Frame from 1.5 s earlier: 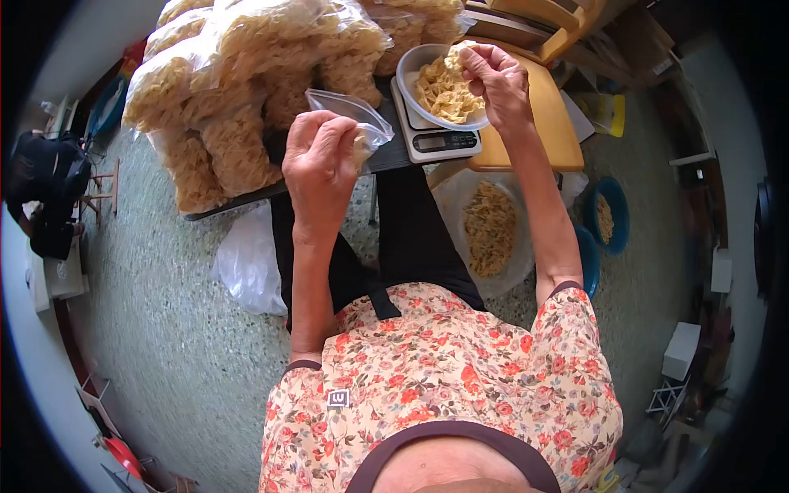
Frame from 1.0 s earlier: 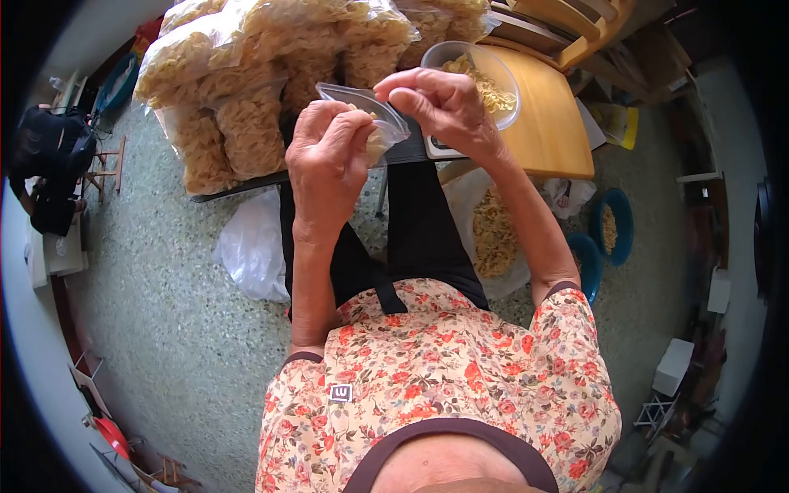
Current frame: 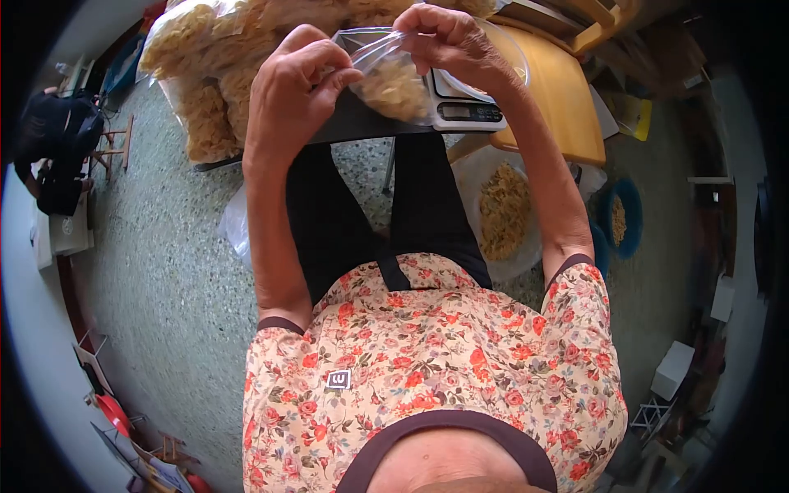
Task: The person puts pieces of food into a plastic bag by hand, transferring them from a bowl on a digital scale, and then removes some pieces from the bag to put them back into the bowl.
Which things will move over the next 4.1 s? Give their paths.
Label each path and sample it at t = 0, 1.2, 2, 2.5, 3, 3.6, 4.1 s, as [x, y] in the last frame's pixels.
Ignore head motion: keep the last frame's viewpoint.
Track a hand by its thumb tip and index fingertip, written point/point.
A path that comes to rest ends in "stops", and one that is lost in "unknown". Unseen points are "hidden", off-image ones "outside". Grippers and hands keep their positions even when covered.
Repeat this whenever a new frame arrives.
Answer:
small clear zip bag: [388, 76] [417, 133] [394, 114] [384, 78] [390, 73] [394, 71] [409, 76]
left hand: [351, 75]/[343, 65] [408, 160]/[402, 118] [380, 139]/[380, 116] [377, 93]/[374, 87] [388, 84]/[387, 74] [391, 79]/[396, 73] [403, 74]/[404, 68]
right hand: [392, 50]/[385, 37] [434, 113]/[439, 100] [394, 143]/[412, 124] [399, 90]/[407, 79] [447, 48]/[449, 36] [472, 64]/[468, 58] [516, 27]/[506, 25]

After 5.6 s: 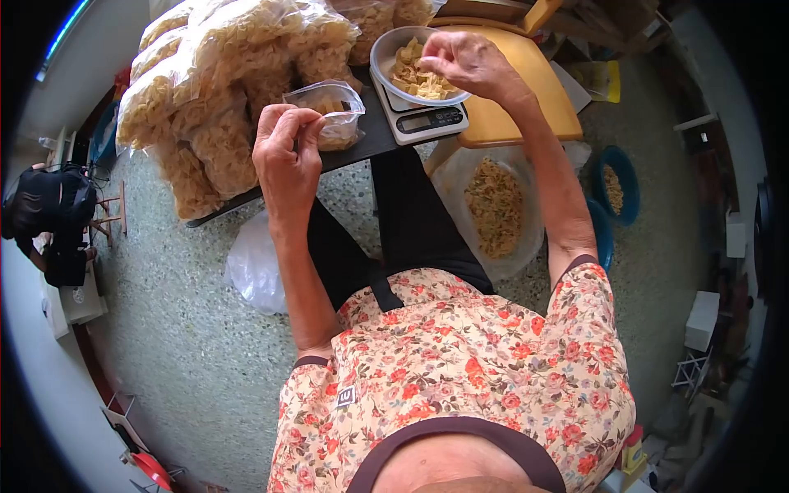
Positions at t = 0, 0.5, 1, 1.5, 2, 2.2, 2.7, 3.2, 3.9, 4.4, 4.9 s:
small clear zip bag: [330, 116] [328, 117] [338, 112] [325, 119] [326, 116] [334, 117] [335, 116] [334, 117] [348, 116] [324, 127] [305, 128]
pale yellow dried food piece: hidden hidden hidden hidden hidden hidden hidden hidden [432, 24] [323, 114] hidden
left hand: [319, 121]/[316, 116] [318, 121]/[313, 117] [333, 120]/[332, 113] [331, 128]/[331, 119] [326, 127]/[326, 121] [327, 126]/[327, 120] [330, 128]/[328, 122] [328, 127]/[328, 121] [346, 123]/[345, 118] [328, 133]/[326, 125] [301, 137]/[299, 130]
right hand: [418, 66]/[423, 60] [427, 87]/[428, 78] [448, 44]/[437, 44] [334, 112]/[327, 108] [356, 121]/[350, 120] [385, 59]/[374, 52] [401, 58]/[402, 47] [409, 48]/[416, 48] [457, 22]/[450, 19] [343, 112]/[337, 102] [327, 157]/[314, 129]

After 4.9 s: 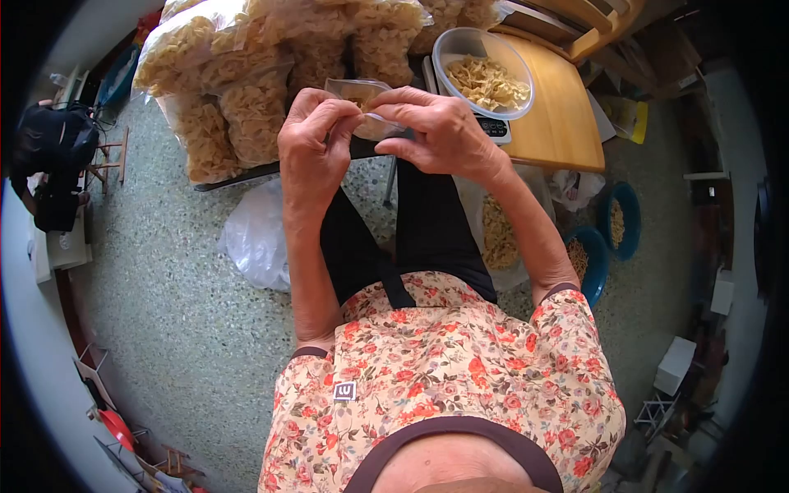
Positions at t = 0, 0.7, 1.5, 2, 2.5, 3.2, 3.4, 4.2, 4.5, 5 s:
small clear zip bag: [365, 111] [385, 109] [394, 111] [396, 111] [381, 109] [386, 106] [389, 109] [391, 107] [400, 108] [422, 99]
pale yellow dried food piece: hidden hidden hidden hidden hidden hidden hidden [493, 71] [502, 62] [483, 37]
left hand: [358, 119]/[358, 111] [376, 118]/[378, 111] [386, 120]/[391, 114] [391, 117]/[395, 110] [379, 115]/[380, 108] [376, 119]/[375, 113] [378, 120]/[377, 113] [378, 119]/[379, 111] [387, 118]/[394, 110] [421, 105]/[425, 99]
right hand: [381, 148]/[373, 113] [383, 145]/[383, 113] [471, 74]/[469, 64] [492, 53]/[488, 49] [404, 124]/[407, 101] [391, 146]/[380, 108] [483, 77]/[478, 61] [508, 70]/[512, 62] [521, 59]/[511, 64] [506, 47]/[487, 44]

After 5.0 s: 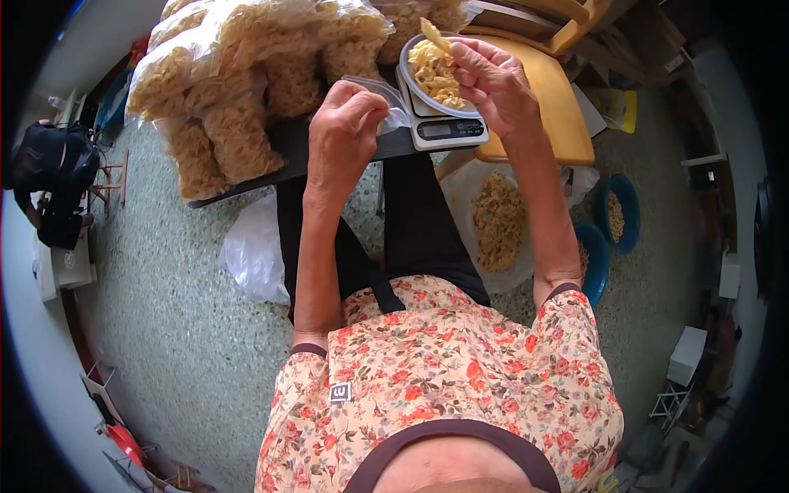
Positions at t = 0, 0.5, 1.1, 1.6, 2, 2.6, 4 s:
small clear zip bag: [382, 106] [333, 128] [326, 130] [340, 125] [343, 126] [366, 111] [372, 128]
pale yellow dried food piece: [435, 38] [336, 119] hidden hidden hidden hidden hidden
pale yellow dried food piece: hidden hidden hidden hidden hidden [473, 65] [373, 111]
left hand: [382, 111]/[384, 105] [331, 136]/[331, 126] [326, 137]/[328, 132] [327, 132]/[329, 125] [337, 132]/[341, 123] [360, 95]/[360, 89] [357, 135]/[364, 125]
right hand: [457, 44]/[441, 44] [347, 125]/[351, 112] [334, 127]/[333, 128] [400, 78]/[392, 67] [445, 79]/[443, 74] [469, 50]/[470, 50] [382, 103]/[383, 94]

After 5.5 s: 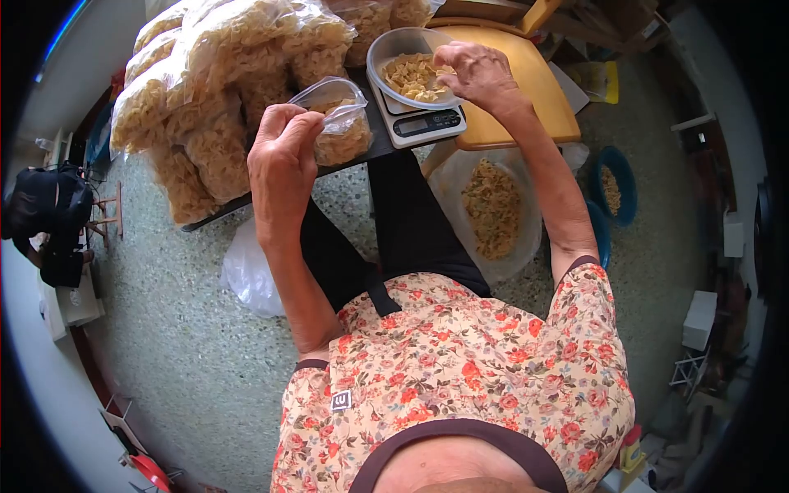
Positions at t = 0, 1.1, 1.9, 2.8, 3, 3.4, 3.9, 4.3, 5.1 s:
small clear zip bag: [337, 122] [341, 119] [336, 126] [323, 117] [312, 117] [313, 119] [300, 122] [308, 126] [331, 106]
pale yellow dried food piece: hidden [436, 59] [328, 96] hidden hidden hidden hidden hidden hidden
left hand: [316, 125]/[320, 116] [327, 121]/[327, 114] [329, 123]/[330, 111] [338, 133]/[338, 120] [321, 135]/[323, 124] [310, 144]/[312, 134] [294, 149]/[296, 141] [286, 140]/[288, 130] [355, 139]/[350, 115]
right hand: [438, 72]/[435, 58] [449, 63]/[453, 54] [354, 100]/[351, 96] [337, 111]/[335, 104] [345, 96]/[346, 88] [342, 112]/[344, 113] [324, 107]/[329, 110] [342, 95]/[350, 90] [351, 102]/[355, 94]

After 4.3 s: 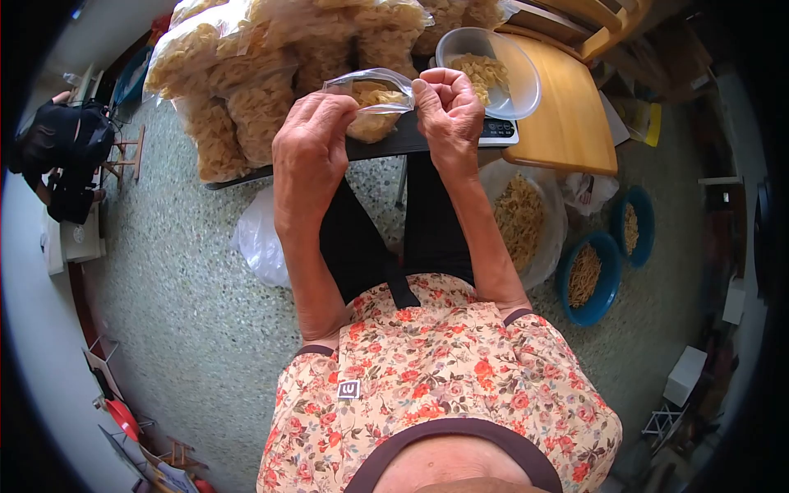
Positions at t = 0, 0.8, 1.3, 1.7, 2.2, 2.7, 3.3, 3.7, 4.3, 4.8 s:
small clear zip bag: [372, 106] [398, 90] [408, 102] [404, 100] [406, 100] [408, 103] [404, 102] [392, 96] [397, 103] [407, 104]
pale yellow dried food piece: hidden hidden hidden hidden hidden [489, 79] [413, 96] hidden hidden hidden
left hand: [347, 116]/[352, 106] [413, 130]/[414, 104] [397, 121]/[401, 107] [393, 108]/[400, 100] [401, 113]/[408, 105] [405, 115]/[410, 106] [404, 113]/[410, 105] [393, 115]/[396, 108] [383, 113]/[388, 106] [393, 117]/[398, 111]
right hand: [413, 82]/[420, 78] [420, 91]/[426, 85] [444, 87]/[447, 80] [497, 96]/[494, 83] [478, 97]/[473, 84] [501, 74]/[495, 68] [427, 69]/[426, 61] [389, 144]/[388, 98] [492, 59]/[489, 50] [489, 71]/[480, 59]

